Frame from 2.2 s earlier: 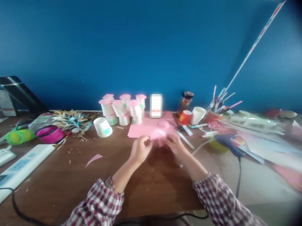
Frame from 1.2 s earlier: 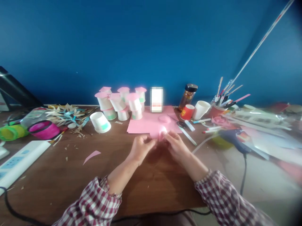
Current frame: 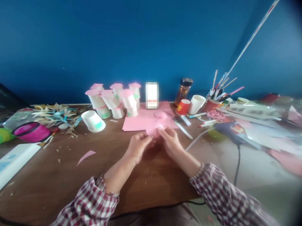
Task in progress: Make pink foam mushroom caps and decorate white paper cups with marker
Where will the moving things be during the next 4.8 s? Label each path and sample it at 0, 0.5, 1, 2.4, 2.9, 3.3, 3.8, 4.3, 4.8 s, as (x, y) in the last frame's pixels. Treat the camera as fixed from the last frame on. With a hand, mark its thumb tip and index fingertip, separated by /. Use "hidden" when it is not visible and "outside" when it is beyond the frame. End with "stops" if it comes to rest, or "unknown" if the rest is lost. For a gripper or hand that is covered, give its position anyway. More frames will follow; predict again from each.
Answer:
left hand: (155, 135)/(154, 136) (157, 136)/(154, 137) (156, 136)/(153, 135) (151, 133)/(143, 125) (149, 131)/(141, 125) (150, 132)/(142, 126) (150, 131)/(144, 124) (147, 129)/(142, 124) (152, 133)/(141, 123)
right hand: (159, 128)/(162, 132) (159, 128)/(162, 132) (158, 128)/(160, 131) (152, 136)/(156, 127) stops

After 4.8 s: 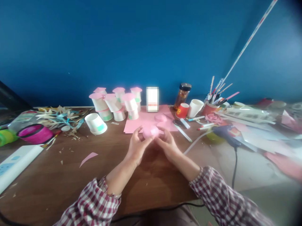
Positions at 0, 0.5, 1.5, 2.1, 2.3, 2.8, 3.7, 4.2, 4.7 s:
pink foam disc cap: (151, 132) (156, 128) (157, 125) (157, 125) (157, 125) (157, 125) (157, 125) (157, 123) (154, 126)
left hand: (153, 135)/(143, 126) (154, 135)/(141, 125) (165, 156)/(167, 143) (165, 156)/(168, 146) (165, 156)/(167, 147) (164, 156)/(168, 150) (164, 155)/(167, 149) (160, 147)/(162, 141) (153, 135)/(152, 134)
right hand: (154, 138)/(157, 128) (160, 133)/(162, 129) (167, 118)/(168, 115) (166, 132)/(162, 128) (168, 130)/(167, 132) (170, 129)/(168, 127) (155, 132)/(156, 130) (163, 124)/(159, 120) (162, 128)/(164, 125)

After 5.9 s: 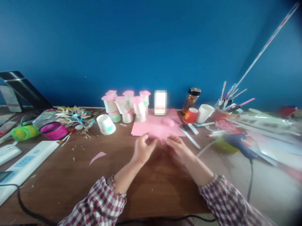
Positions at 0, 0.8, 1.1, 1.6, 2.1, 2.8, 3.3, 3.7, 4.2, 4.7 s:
left hand: (158, 139)/(155, 141) (159, 139)/(156, 145) (161, 138)/(158, 144) (164, 142)/(159, 135) (162, 139)/(152, 131) (163, 140)/(152, 131) (163, 139)/(152, 130) (163, 141)/(151, 130) (162, 140)/(152, 130) (159, 137)/(154, 131)
right hand: (165, 139)/(167, 139) (164, 139)/(165, 144) (163, 140)/(165, 143) (164, 138)/(166, 138) (170, 133)/(167, 141) (164, 138)/(165, 138) stops

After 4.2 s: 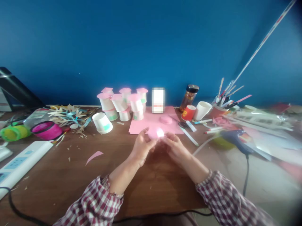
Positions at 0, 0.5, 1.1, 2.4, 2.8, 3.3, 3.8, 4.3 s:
pink foam disc cap: (156, 132) (158, 133) (157, 133) (158, 135) (157, 138) (158, 154) stops
white and teal marker pen: (190, 137) (190, 137) (190, 137) (190, 137) (190, 137) (186, 134) (184, 131) (166, 137)
left hand: (160, 138)/(150, 128) (157, 135)/(152, 129) (160, 138)/(149, 127) (156, 136)/(149, 128) (155, 139)/(152, 130) (156, 148)/(155, 149) (155, 150)/(152, 153) (160, 145)/(160, 132)
right hand: (162, 137)/(164, 136) (163, 136)/(165, 136) (162, 136)/(164, 136) (162, 136)/(162, 134) (163, 141)/(164, 135) (178, 138)/(177, 135) (188, 136)/(189, 136) (174, 142)/(174, 142)

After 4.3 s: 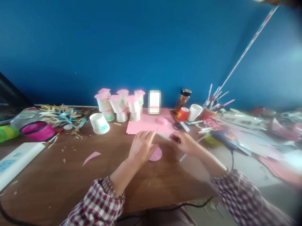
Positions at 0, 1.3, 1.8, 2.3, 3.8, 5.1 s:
white and teal marker pen: (164, 136) (165, 130) (192, 131) hidden (191, 131) (191, 131)
small white glue bottle: (185, 127) (185, 127) (185, 127) (185, 125) (162, 135) (165, 137)
left hand: (158, 144)/(158, 132) (155, 139)/(156, 133) (156, 141)/(157, 134) (156, 141)/(157, 136) (161, 144)/(155, 148) (149, 152)/(153, 152)
right hand: (170, 141)/(170, 141) (166, 128)/(164, 131) (190, 125)/(193, 123) (185, 125)/(188, 125) (162, 134)/(159, 137) (165, 135)/(166, 140)

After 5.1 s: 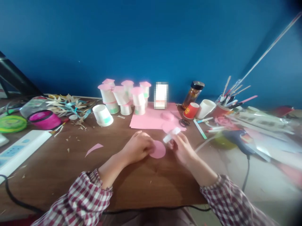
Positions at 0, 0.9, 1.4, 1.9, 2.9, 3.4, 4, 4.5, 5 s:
pink foam disc cap: (158, 149) (153, 152) (152, 151) (151, 151) (151, 151) (152, 152) stops
small white glue bottle: (171, 135) (162, 147) (157, 150) (155, 151) (155, 153) (157, 150) (157, 150) (156, 150) (161, 147)
right hand: (171, 132)/(171, 137) (160, 150)/(160, 151) (155, 154)/(154, 151) (153, 156)/(152, 148) (154, 156)/(149, 149) (157, 152)/(156, 151) (157, 153)/(155, 151) (156, 153)/(154, 150) (160, 148)/(158, 147)

